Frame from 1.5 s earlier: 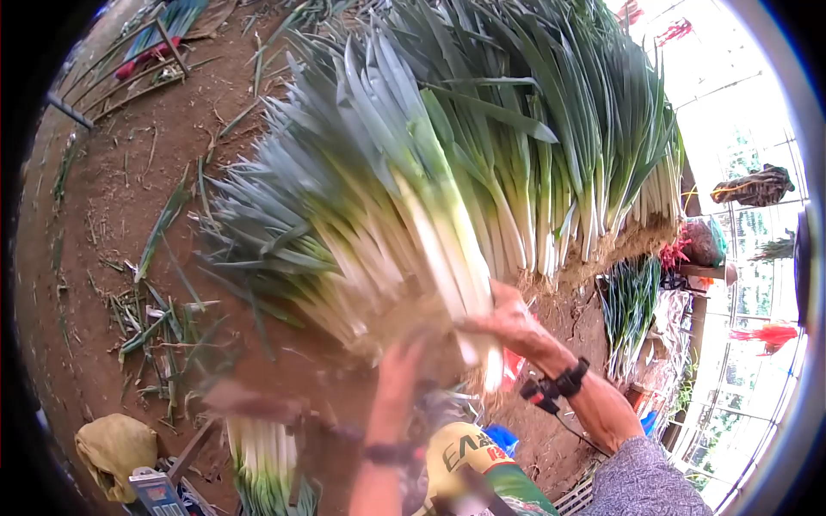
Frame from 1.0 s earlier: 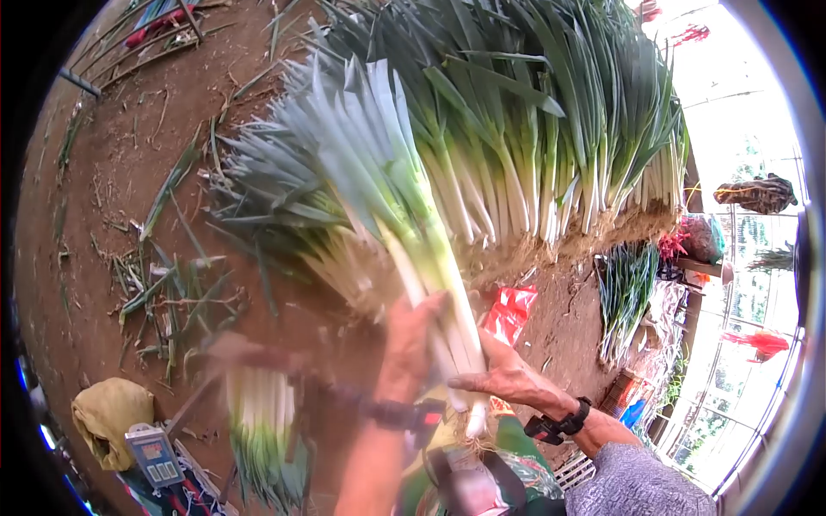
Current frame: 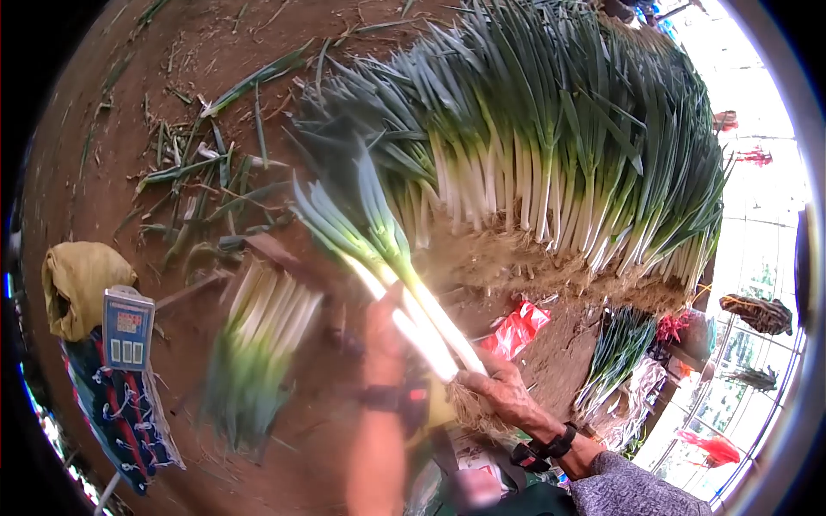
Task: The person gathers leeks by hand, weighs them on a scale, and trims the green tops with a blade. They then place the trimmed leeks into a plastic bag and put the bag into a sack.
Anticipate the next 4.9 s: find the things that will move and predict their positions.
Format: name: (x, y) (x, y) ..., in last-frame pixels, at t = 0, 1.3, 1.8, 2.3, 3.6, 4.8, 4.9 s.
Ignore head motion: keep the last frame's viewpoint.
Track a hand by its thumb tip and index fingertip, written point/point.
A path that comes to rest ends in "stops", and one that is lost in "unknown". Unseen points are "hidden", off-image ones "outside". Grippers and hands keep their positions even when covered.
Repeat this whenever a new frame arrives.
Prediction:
small bunch of leeks: (385, 268) (325, 314) (178, 377) (192, 433) (245, 371) (257, 366) (255, 366)
left hand: (398, 286)/(407, 279) (349, 322)/(370, 317) (174, 415)/(192, 366) (192, 437)/(183, 421) (262, 371)/(255, 367) (262, 384)/(253, 384) (260, 383)/(252, 384)
right hand: (463, 377)/(456, 350) (437, 444)/(428, 428) (361, 436)/(331, 423) (243, 360)/(218, 359) (292, 297)/(284, 293) (312, 288)/(282, 287) (306, 288)/(280, 287)

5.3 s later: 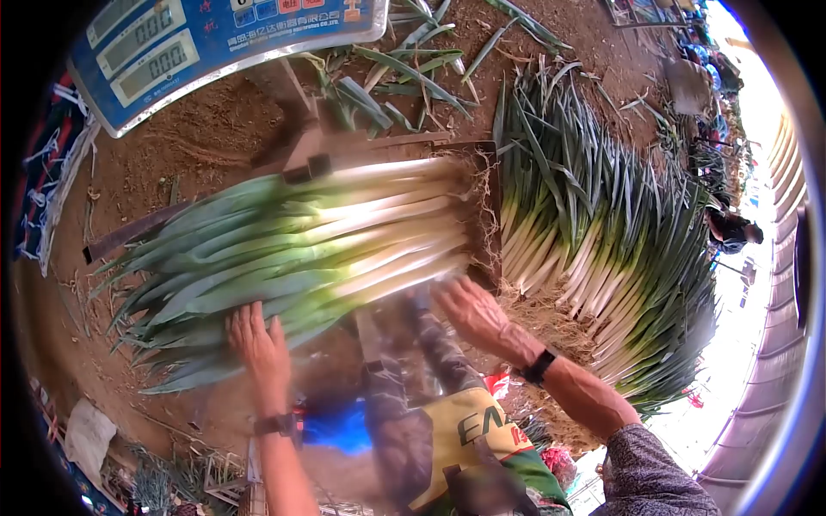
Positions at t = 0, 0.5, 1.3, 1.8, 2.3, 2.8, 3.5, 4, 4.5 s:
left hand: (274, 320)/(255, 300) (338, 316)/(333, 282) (344, 307)/(349, 267) unknown
right hand: (452, 304)/(437, 286) (434, 276)/(431, 277) (453, 275)/(455, 273) (482, 264)/(479, 263) (467, 280)/(460, 269) (477, 283)/(472, 276) (436, 304)/(445, 313) (467, 305)/(470, 305) (495, 378)/(497, 374)

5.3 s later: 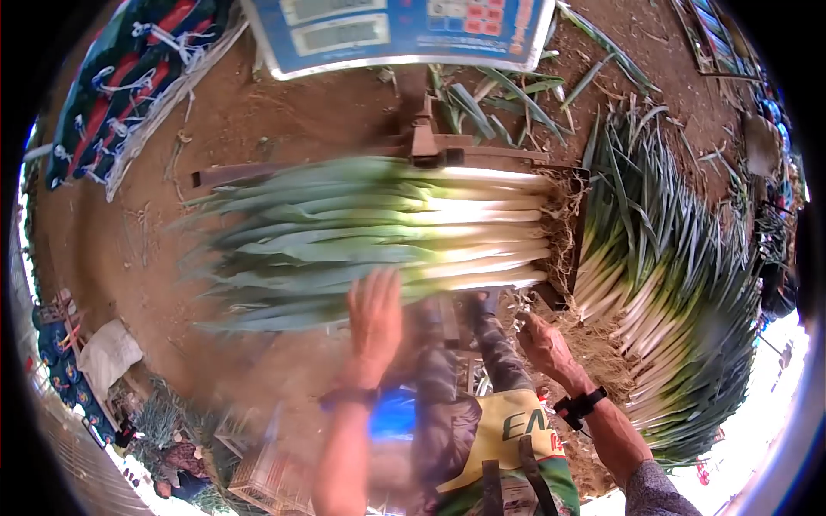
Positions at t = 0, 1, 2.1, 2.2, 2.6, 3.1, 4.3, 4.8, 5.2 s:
left hand: (397, 304)/(397, 276) (424, 446)/(417, 434) (432, 467)/(424, 456) (427, 468)/(419, 455) (381, 473)/(374, 459) (309, 443)/(308, 434) (357, 493)/(356, 487) (325, 494)/(325, 489) (335, 486)/(335, 484)
right hand: (524, 332)/(522, 326) (531, 410)/(528, 402) (561, 381)/(558, 372) (562, 381)/(560, 371) (532, 407)/(533, 395) (462, 446)/(469, 435) (456, 402)/(456, 398) (372, 440)/(376, 430) (333, 419)/(338, 408)

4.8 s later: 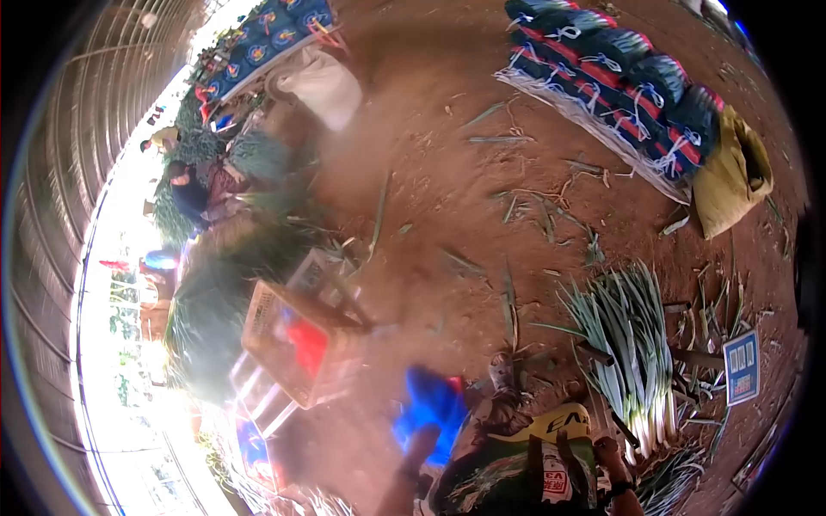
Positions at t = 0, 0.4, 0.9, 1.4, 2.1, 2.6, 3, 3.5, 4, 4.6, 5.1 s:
left hand: (436, 436)/(437, 434) (439, 438)/(440, 437) (508, 377)/(508, 374) (469, 397)/(469, 395) (448, 297)/(447, 299) (509, 231)/(505, 234) (528, 181)/(526, 183) (554, 145)/(549, 150) unknown
right hand: (593, 448)/(594, 446) (593, 422)/(595, 420) (597, 429)/(595, 432) (597, 433)/(596, 434) (572, 400)/(571, 403) (645, 334)/(638, 343) (646, 294)/(644, 304) (688, 239)/(689, 247) (748, 194)/(756, 198) (750, 180)/(756, 180) (718, 115)/(721, 119)

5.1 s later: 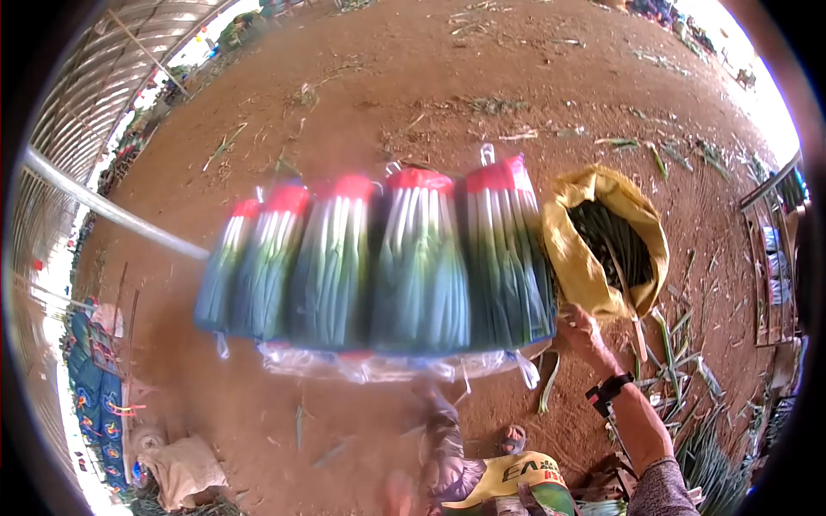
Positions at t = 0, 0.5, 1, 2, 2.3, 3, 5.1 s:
right hand: (556, 325)/(562, 309) (459, 272)/(468, 264) (435, 230)/(459, 231) (433, 241)/(451, 237) (439, 267)/(454, 244) (466, 315)/(471, 307) unknown

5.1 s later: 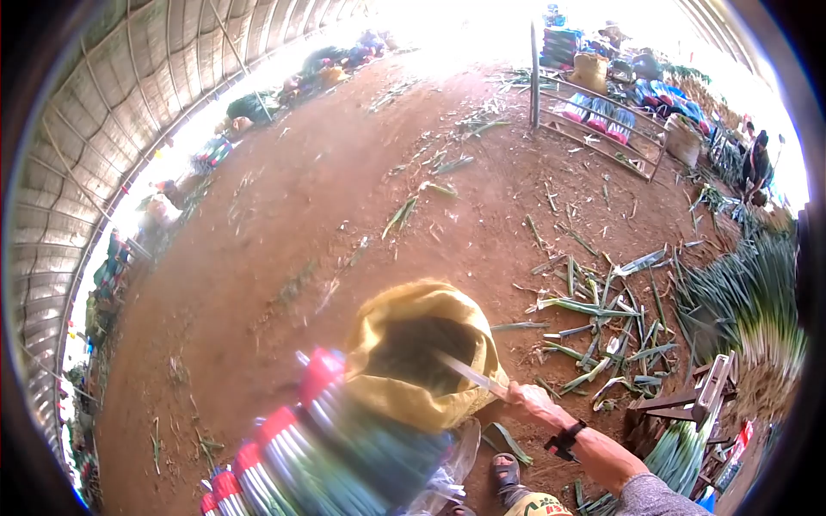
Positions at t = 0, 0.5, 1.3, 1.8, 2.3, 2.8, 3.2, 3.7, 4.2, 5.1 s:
long metal blade: hidden hidden hidden hidden hidden hidden (704, 503) (684, 488) (676, 485) (675, 483)

